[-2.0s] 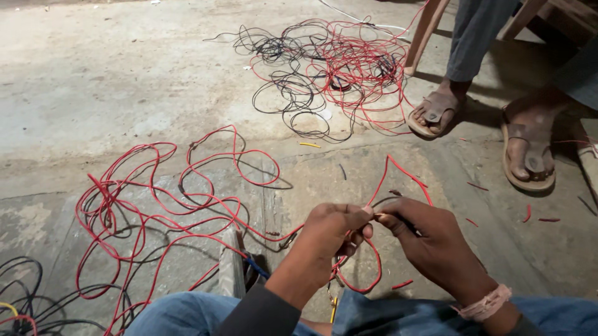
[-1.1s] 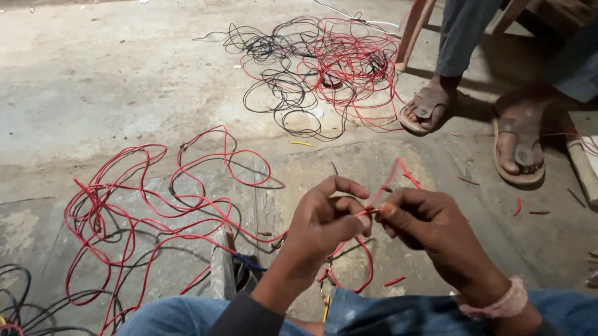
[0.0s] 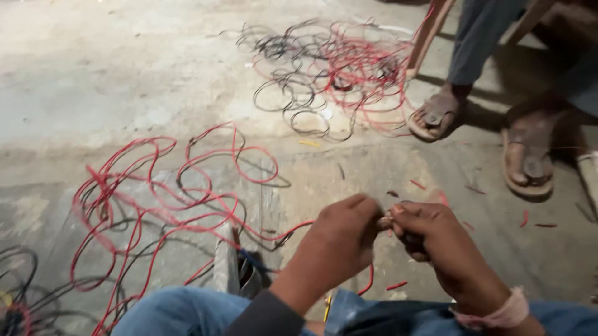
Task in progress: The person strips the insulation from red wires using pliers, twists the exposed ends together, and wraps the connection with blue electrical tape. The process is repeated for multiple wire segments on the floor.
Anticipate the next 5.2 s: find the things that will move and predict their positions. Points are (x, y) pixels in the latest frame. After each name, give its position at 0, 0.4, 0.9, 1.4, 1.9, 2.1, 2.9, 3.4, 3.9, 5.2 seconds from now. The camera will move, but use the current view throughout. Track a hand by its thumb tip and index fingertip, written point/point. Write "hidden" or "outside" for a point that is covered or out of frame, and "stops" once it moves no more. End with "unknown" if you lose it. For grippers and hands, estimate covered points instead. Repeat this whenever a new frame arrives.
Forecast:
spliced red wire: (386, 219) (384, 227) (385, 224) (378, 222) (385, 208) (380, 218) (377, 221) (387, 220) (344, 181) (356, 197)
blue electrical tape roll: hidden hidden (406, 206) (406, 206) (406, 206) (406, 206) (406, 206) (406, 206) (406, 206) (363, 216)
left hand: (373, 225)/(374, 221) (379, 218)/(371, 251) (389, 219)/(389, 237) (370, 234)/(371, 235) (392, 230)/(381, 197) (383, 234)/(371, 231) (367, 228)/(366, 225) (388, 233)/(377, 221) (339, 193)/(348, 199) (352, 204)/(346, 203)
right hand: (397, 211)/(397, 233) (389, 219)/(386, 234) (388, 222)/(380, 234) (386, 227)/(398, 244) (406, 211)/(393, 200) (396, 221)/(391, 208) (387, 217)/(387, 229) (400, 215)/(396, 235) (424, 225)/(422, 215) (367, 224)/(361, 216)

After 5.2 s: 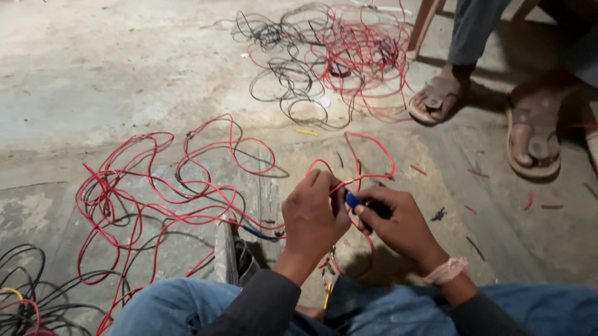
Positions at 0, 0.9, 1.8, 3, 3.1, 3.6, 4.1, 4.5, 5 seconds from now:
spliced red wire: (344, 184) (355, 187) (354, 179) (348, 187) (348, 189) (351, 174) (343, 190) (353, 178) (339, 175)
blue electrical tape roll: (354, 203) (353, 183) (354, 196) (359, 179) (355, 190) (344, 174) (362, 181) (367, 189) (363, 186)
left hand: (340, 191)/(333, 190) (345, 195)/(341, 188) (340, 197)/(343, 183) (337, 206)/(341, 195) (335, 210)/(344, 197) (328, 191)/(327, 179) (340, 197)/(330, 188) (348, 186)/(341, 176) (336, 175)/(326, 176)
right hand: (357, 210)/(352, 202) (361, 198)/(349, 199) (358, 207)/(354, 205) (366, 186)/(359, 174) (357, 187)/(357, 187) (353, 191)/(353, 180) (385, 182)/(364, 180) (355, 200)/(366, 178) (363, 185)/(354, 183)

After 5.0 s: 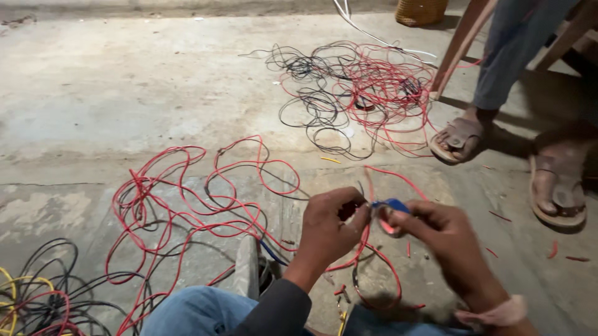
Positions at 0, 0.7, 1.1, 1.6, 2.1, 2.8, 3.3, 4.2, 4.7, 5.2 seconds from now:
spliced red wire: (372, 205) (375, 214) (369, 210) (378, 227) (374, 219) (372, 222) (385, 223) (378, 217) (382, 211) (372, 233)
blue electrical tape roll: (393, 217) (390, 222) (380, 224) (372, 212) (384, 235) (381, 232) (395, 239) (388, 228) (389, 230) (377, 249)
left hand: (369, 205)/(359, 205) (377, 216)/(367, 208) (367, 214)/(362, 212) (352, 231)/(359, 228) (374, 221)/(367, 219) (360, 230)/(360, 227) (381, 225)/(379, 223) (379, 221)/(376, 214) (377, 208)/(368, 218) (363, 240)/(364, 231)
right hand: (394, 217)/(384, 214) (385, 224)/(407, 208) (383, 225)/(388, 222) (376, 257)/(374, 223) (389, 237)/(408, 242) (374, 251)/(382, 217) (396, 234)/(399, 239) (393, 250)/(391, 229) (399, 221)/(393, 230) (372, 271)/(373, 251)

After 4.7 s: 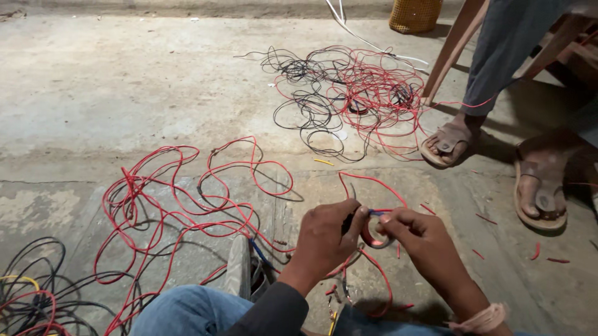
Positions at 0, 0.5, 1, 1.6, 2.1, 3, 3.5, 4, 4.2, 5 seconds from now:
spliced red wire: (371, 212) (360, 232) (366, 208) (355, 223) (366, 211) (361, 218) (362, 227) (368, 224) (366, 227) (366, 235)
blue electrical tape roll: (377, 231) (366, 249) (380, 225) (360, 231) (373, 230) (368, 230) (375, 218) (374, 242) (382, 230) (382, 234)
left hand: (365, 209)/(357, 218) (351, 239)/(353, 231) (358, 207)/(357, 208) (356, 231)/(346, 221) (359, 210)/(355, 214) (349, 219)/(351, 218) (355, 242)/(361, 231) (356, 224)/(362, 220) (368, 223)/(369, 236) (390, 267)/(386, 222)
right hand: (386, 221)/(381, 230) (360, 270)/(361, 251) (382, 218)/(395, 217) (359, 241)/(360, 239) (380, 218)/(377, 225) (395, 213)/(403, 218) (392, 231)/(379, 219) (382, 220)/(383, 237) (397, 212)/(382, 233) (385, 236)/(373, 229)

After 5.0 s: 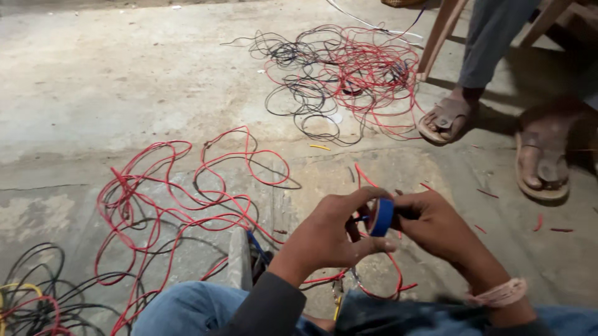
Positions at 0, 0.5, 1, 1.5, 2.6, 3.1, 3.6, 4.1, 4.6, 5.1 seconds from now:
spliced red wire: (364, 218) (366, 209) (375, 199) (370, 211) (371, 207) (369, 204) (375, 201) (376, 200) (378, 200) (364, 207)
blue electrical tape roll: (380, 217) (346, 195) (364, 192) (358, 204) (370, 227) (347, 196) (384, 221) (355, 183) (379, 223) (345, 193)
left hand: (390, 250)/(384, 204) (362, 189)/(356, 217) (361, 186)/(364, 203) (370, 195)/(363, 220) (361, 200)/(358, 199) (362, 183)/(359, 198) (370, 191)/(364, 199) (372, 186)/(375, 192) (363, 186)/(370, 197) (354, 184)/(353, 212)
right hand: (384, 218)/(372, 212) (372, 213)/(378, 188) (388, 205)/(383, 189) (380, 211)/(380, 204) (380, 209)/(379, 202) (384, 206)/(379, 202) (393, 202)/(386, 194) (387, 201)/(389, 204) (392, 199)/(394, 199) (372, 211)/(375, 204)

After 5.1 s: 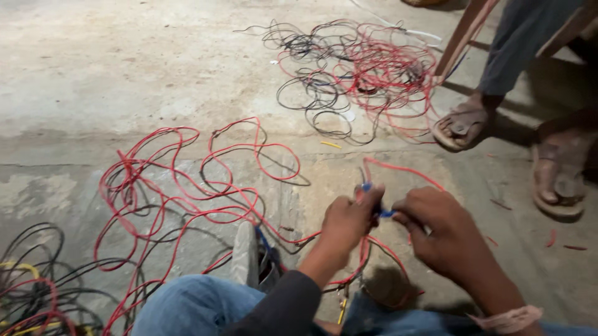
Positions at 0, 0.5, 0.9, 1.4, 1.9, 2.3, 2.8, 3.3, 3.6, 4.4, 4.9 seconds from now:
spliced red wire: (387, 215) (383, 212) (393, 211) (394, 217) (397, 212) (382, 209) (403, 214) (405, 229) (421, 213) (403, 229) (411, 213)
blue electrical tape roll: (365, 198) (393, 190) (395, 231) (387, 219) (390, 190) (399, 194) (415, 231) (405, 241) (418, 235) (414, 239) (418, 231)
left hand: (377, 189)/(372, 218) (354, 179)/(383, 194) (391, 200)/(387, 215) (395, 184)/(370, 200) (391, 195)/(378, 221) (372, 184)/(381, 221) (397, 217)/(395, 222) (401, 225)/(396, 229) (411, 211)/(399, 213) (412, 220)/(397, 221) (398, 218)/(397, 216)
right hand: (397, 220)/(400, 213) (413, 211)/(406, 199) (405, 217)/(403, 206) (413, 223)/(402, 207) (417, 220)/(412, 207) (419, 208)/(412, 191) (406, 236)/(405, 225) (405, 265)/(407, 235) (435, 232)/(460, 227) (397, 250)/(421, 252) (418, 223)/(416, 225)

